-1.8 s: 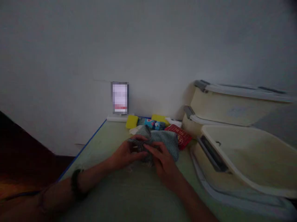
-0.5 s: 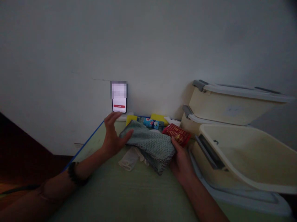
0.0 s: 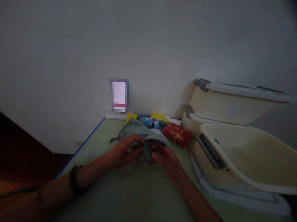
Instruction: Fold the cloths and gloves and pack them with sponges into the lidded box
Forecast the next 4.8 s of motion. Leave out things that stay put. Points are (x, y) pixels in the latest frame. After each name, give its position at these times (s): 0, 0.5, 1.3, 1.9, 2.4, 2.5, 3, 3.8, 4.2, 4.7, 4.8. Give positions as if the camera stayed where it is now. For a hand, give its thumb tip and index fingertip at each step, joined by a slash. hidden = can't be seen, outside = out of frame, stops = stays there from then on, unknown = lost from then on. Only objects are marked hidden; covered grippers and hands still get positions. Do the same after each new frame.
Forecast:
green cloth with checkered trim: (144, 136) (148, 137) (146, 134) (139, 119) (150, 123) (149, 122) (160, 115) (159, 130) (163, 137) (164, 134) (164, 134)
left hand: (140, 150)/(145, 145) (140, 147)/(140, 146) (124, 123)/(124, 125) (112, 87)/(110, 94) (125, 72)/(125, 73) (120, 74)/(122, 76) (120, 75)/(123, 85) (150, 113)/(159, 117) (152, 106)/(159, 107) (159, 103)/(160, 97) (160, 103)/(160, 98)
right hand: (151, 157)/(149, 145) (163, 144)/(166, 145) (179, 138)/(173, 138) (179, 106)/(175, 109) (189, 82)/(183, 86) (190, 85)/(184, 89) (205, 83)/(199, 96) (165, 96)/(160, 100) (167, 101)/(157, 94) (172, 101)/(159, 99) (172, 101)/(160, 99)

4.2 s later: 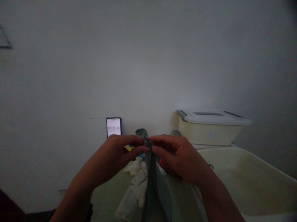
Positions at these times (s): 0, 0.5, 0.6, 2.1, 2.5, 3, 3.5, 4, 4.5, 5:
green cloth with checkered trim: (154, 184) (153, 182) (153, 182) (158, 157) (142, 158) (149, 144) (151, 151) (156, 160) (147, 165) (146, 170)
left hand: (142, 151)/(149, 151) (147, 151)/(148, 144) (148, 150)/(148, 145) (147, 150)/(154, 144) (134, 124)/(137, 126) (140, 140)/(139, 122) (143, 139)/(140, 136) (149, 148)/(143, 145) (146, 149)/(144, 146) (144, 148)/(145, 146)
right hand: (154, 147)/(145, 141) (156, 149)/(147, 146) (156, 151)/(147, 147) (175, 123)/(171, 120) (162, 126)/(166, 118) (168, 130)/(163, 121) (167, 143)/(164, 133) (164, 135)/(161, 134) (160, 154)/(157, 149) (161, 152)/(163, 156)

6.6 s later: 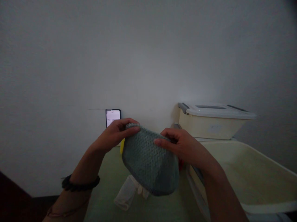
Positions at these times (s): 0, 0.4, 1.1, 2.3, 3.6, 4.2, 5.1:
green cloth with checkered trim: (150, 160) (147, 147) (156, 136) (153, 155) (150, 161) (154, 164) (152, 161)
left hand: (141, 133)/(142, 133) (121, 113)/(122, 114) (129, 117)/(128, 119) (147, 144)/(151, 139) (150, 140)/(145, 137) (152, 147)/(149, 138) (152, 146)/(146, 139)
right hand: (157, 140)/(160, 146) (162, 160)/(162, 156) (183, 122)/(186, 121) (155, 138)/(153, 145) (153, 140)/(148, 145) (159, 137)/(155, 141) (161, 138)/(159, 138)

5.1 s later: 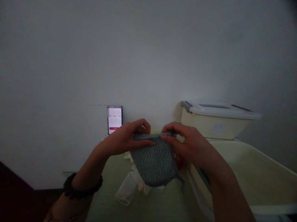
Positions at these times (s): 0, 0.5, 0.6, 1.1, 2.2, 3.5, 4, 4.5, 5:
green cloth with checkered trim: (154, 160) (146, 152) (147, 153) (150, 151) (154, 149) (165, 143) (162, 146) (151, 149) (149, 150)
left hand: (154, 144)/(148, 137) (149, 128)/(146, 123) (151, 132)/(150, 126) (152, 134)/(149, 132) (154, 138)/(154, 136) (150, 135)/(157, 128) (139, 115)/(147, 123) (145, 141)/(146, 139) (143, 143)/(148, 139)
right hand: (164, 137)/(162, 136) (166, 139)/(164, 138) (161, 143)/(159, 139) (160, 139)/(157, 134) (169, 124)/(167, 126) (184, 115)/(180, 118) (177, 116)/(178, 118) (162, 152)/(162, 146) (159, 136)/(160, 136)

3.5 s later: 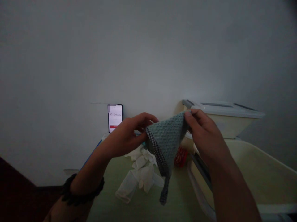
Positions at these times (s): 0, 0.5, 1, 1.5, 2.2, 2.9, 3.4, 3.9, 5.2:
green cloth with checkered trim: (166, 141) (163, 144) (152, 147) (151, 148) (148, 125) (152, 147) (138, 152) (151, 192) (144, 173)
left hand: (152, 133)/(158, 125) (140, 113)/(149, 121) (146, 139)/(147, 136) (144, 141)/(149, 137) (135, 119)/(135, 110) (145, 126)/(147, 124) (140, 161)/(140, 148) (130, 161)/(143, 163) (137, 165)/(138, 153)
right hand: (186, 112)/(182, 116) (179, 113)/(180, 116) (163, 150)/(163, 144) (160, 134)/(162, 133) (163, 129)/(161, 127) (163, 133)/(163, 132) (150, 140)/(153, 138) (154, 169)/(152, 170) (157, 169)/(151, 159)

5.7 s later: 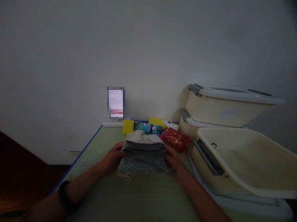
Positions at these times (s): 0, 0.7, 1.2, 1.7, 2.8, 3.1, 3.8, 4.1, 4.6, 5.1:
green cloth with checkered trim: (144, 157) (144, 155) (145, 156) (146, 149) (142, 149) (139, 165) (137, 164) (140, 166) (145, 149) (136, 144)
left hand: (134, 153)/(138, 147) (132, 153)/(136, 142) (131, 151)/(133, 150) (130, 156)/(135, 138) (129, 143)/(132, 136) (133, 143)/(141, 149) (141, 164)/(143, 146) (139, 155)/(143, 148) (136, 145)/(141, 142) (139, 154)/(137, 141)
right hand: (158, 153)/(152, 147) (159, 152)/(154, 140) (158, 152)/(156, 148) (160, 150)/(155, 146) (150, 156)/(149, 151) (155, 158)/(151, 153) (145, 158)/(146, 149) (148, 155)/(150, 150) (152, 164)/(143, 166) (147, 159)/(148, 147)

